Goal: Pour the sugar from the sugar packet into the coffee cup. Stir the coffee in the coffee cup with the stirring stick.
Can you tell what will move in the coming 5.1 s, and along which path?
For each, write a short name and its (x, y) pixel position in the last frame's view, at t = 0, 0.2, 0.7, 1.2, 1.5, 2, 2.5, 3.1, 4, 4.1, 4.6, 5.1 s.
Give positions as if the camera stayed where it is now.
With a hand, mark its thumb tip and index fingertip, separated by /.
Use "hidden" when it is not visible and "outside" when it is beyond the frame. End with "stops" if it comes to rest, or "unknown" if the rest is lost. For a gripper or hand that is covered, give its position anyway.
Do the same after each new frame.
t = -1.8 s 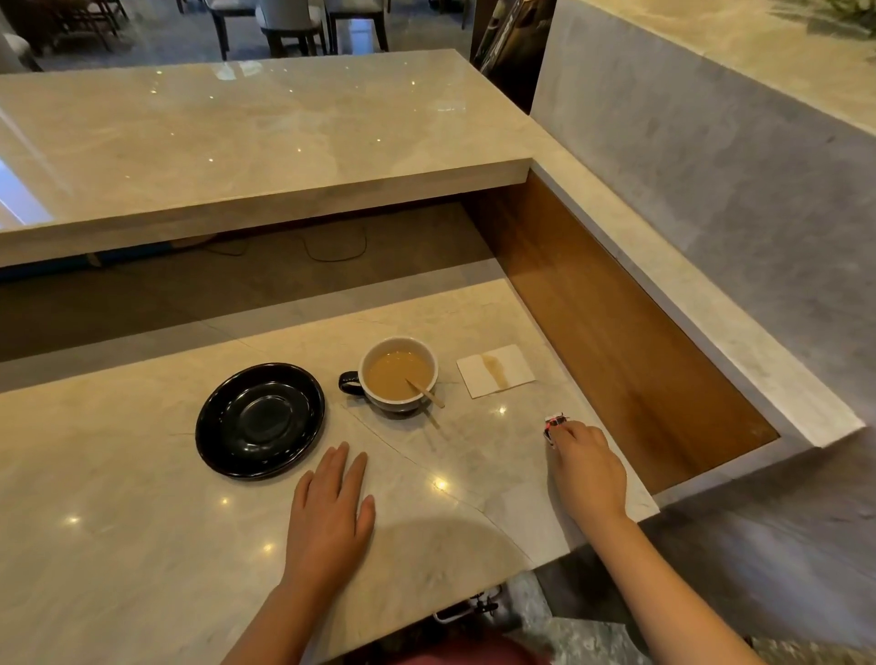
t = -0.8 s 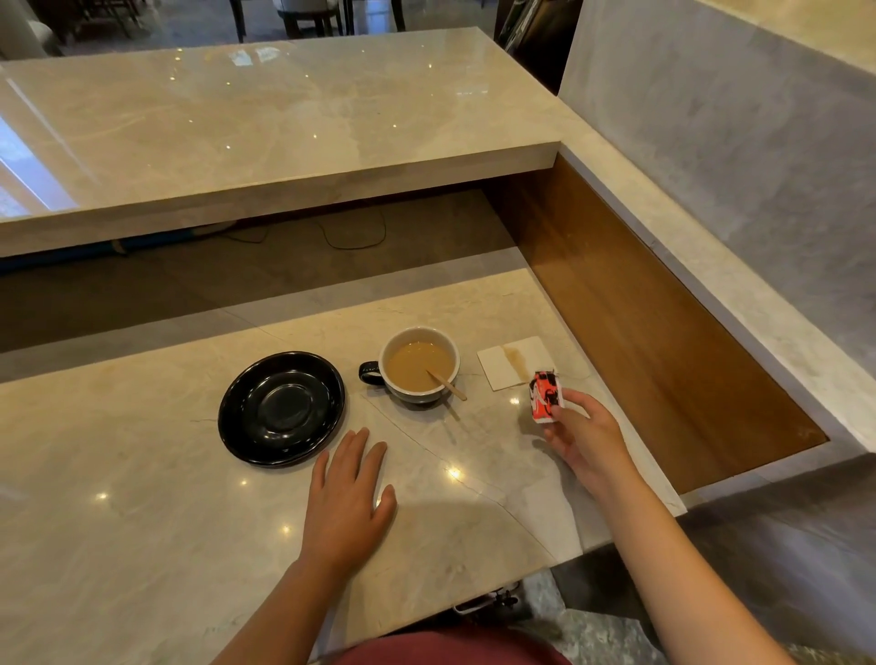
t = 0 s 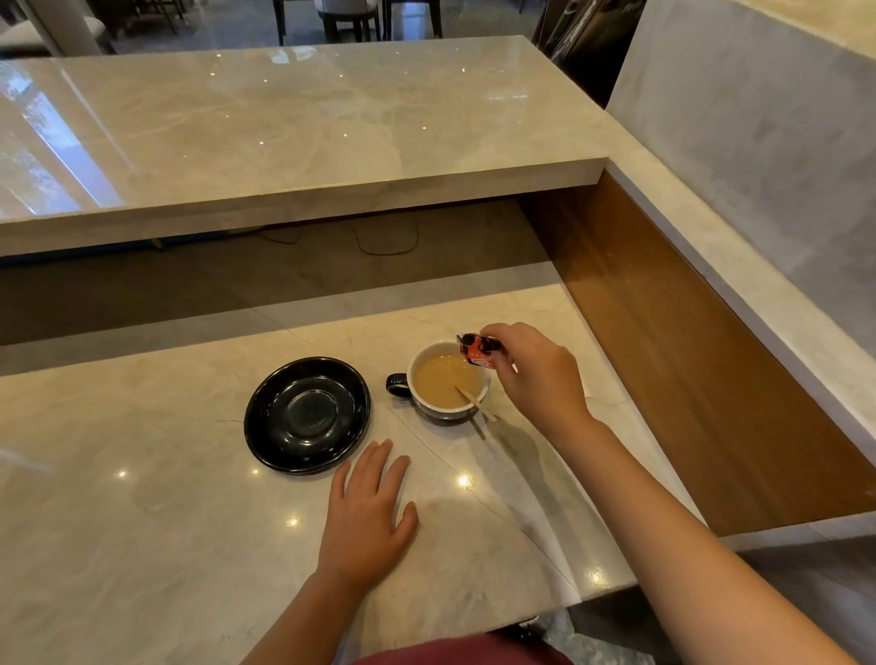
red and black sugar packet: (478, 348) (470, 350) (493, 352) (568, 388) (598, 428) (601, 439) (586, 438) stops
wooden stirring stick: (474, 400) (474, 400) (474, 400) (474, 400) (474, 400) (474, 400) (474, 400) (474, 400) (455, 376) (462, 367) (473, 392) (474, 362)
right hand: (494, 348)/(483, 331) (487, 353)/(473, 335) (511, 351)/(509, 345) (576, 401)/(574, 397) (613, 433)/(610, 428) (598, 445)/(601, 425) (571, 442)/(574, 415) (482, 391)/(478, 382) (479, 374)/(472, 365) (485, 366)/(477, 358) (490, 380)/(482, 378) (501, 356)/(491, 354)

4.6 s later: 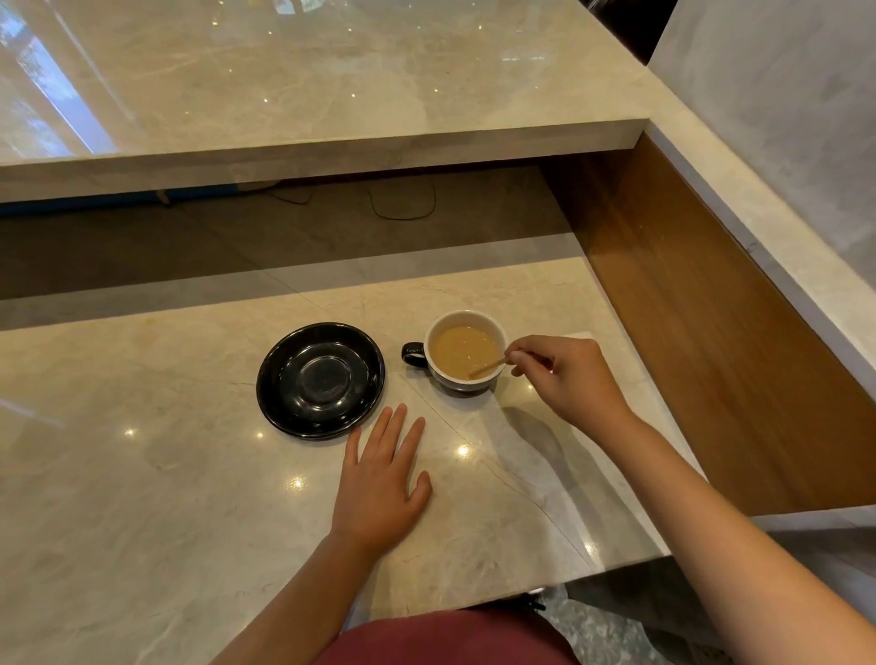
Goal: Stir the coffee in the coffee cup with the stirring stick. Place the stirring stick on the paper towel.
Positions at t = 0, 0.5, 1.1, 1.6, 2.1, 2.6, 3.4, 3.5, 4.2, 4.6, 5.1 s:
wooden stirring stick: (491, 365) (493, 334) (480, 365) (489, 331) (495, 363) (485, 331) (514, 361) (520, 361) (583, 363) (574, 378) (537, 375)
right hand: (512, 353)/(503, 350) (524, 328)/(513, 326) (509, 358)/(498, 355) (520, 324)/(508, 323) (517, 346)/(506, 345) (514, 325)/(503, 322) (556, 343)/(540, 347) (570, 342)/(554, 346) (601, 392)/(595, 374) (590, 441)/(582, 412) (573, 454)/(572, 423)

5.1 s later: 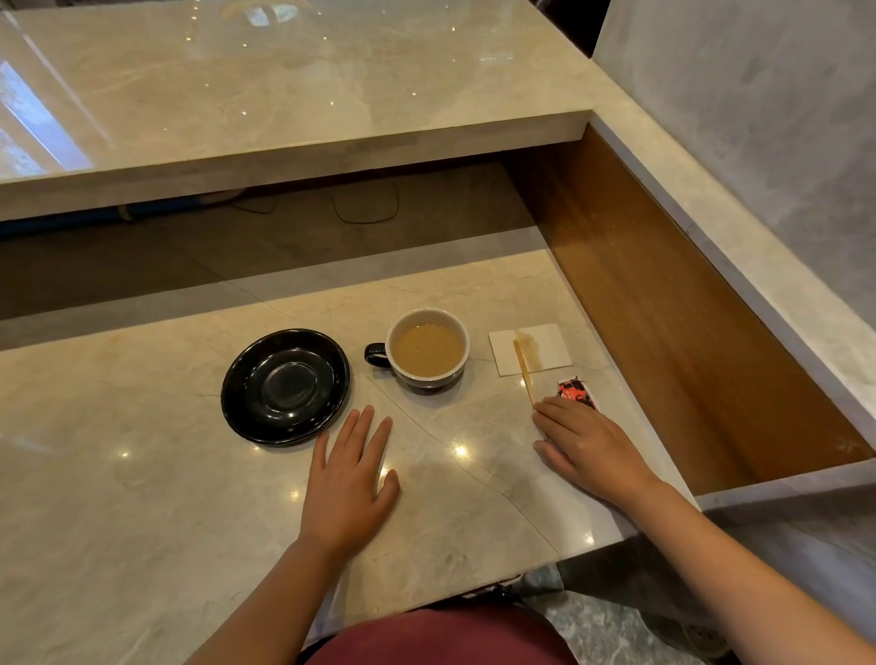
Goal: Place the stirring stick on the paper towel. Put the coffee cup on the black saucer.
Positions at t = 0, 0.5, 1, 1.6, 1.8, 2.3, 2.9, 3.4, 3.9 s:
black and white coffee cup: (427, 348) (427, 348) (422, 350) (415, 349) (384, 336) (276, 358) (265, 373) stops
left hand: (393, 467)/(385, 413) (394, 466)/(386, 411) (392, 467)/(383, 414) (392, 473)/(383, 417) (389, 475)/(380, 418) (381, 479)/(375, 423) stops
right hand: (540, 444)/(537, 413) (463, 393)/(467, 347) (417, 387)/(403, 309) (405, 388)/(392, 311) (373, 378)/(362, 301) (269, 402)/(251, 322) (260, 417)/(242, 338) (274, 415)/(244, 342) (257, 412)/(248, 329)

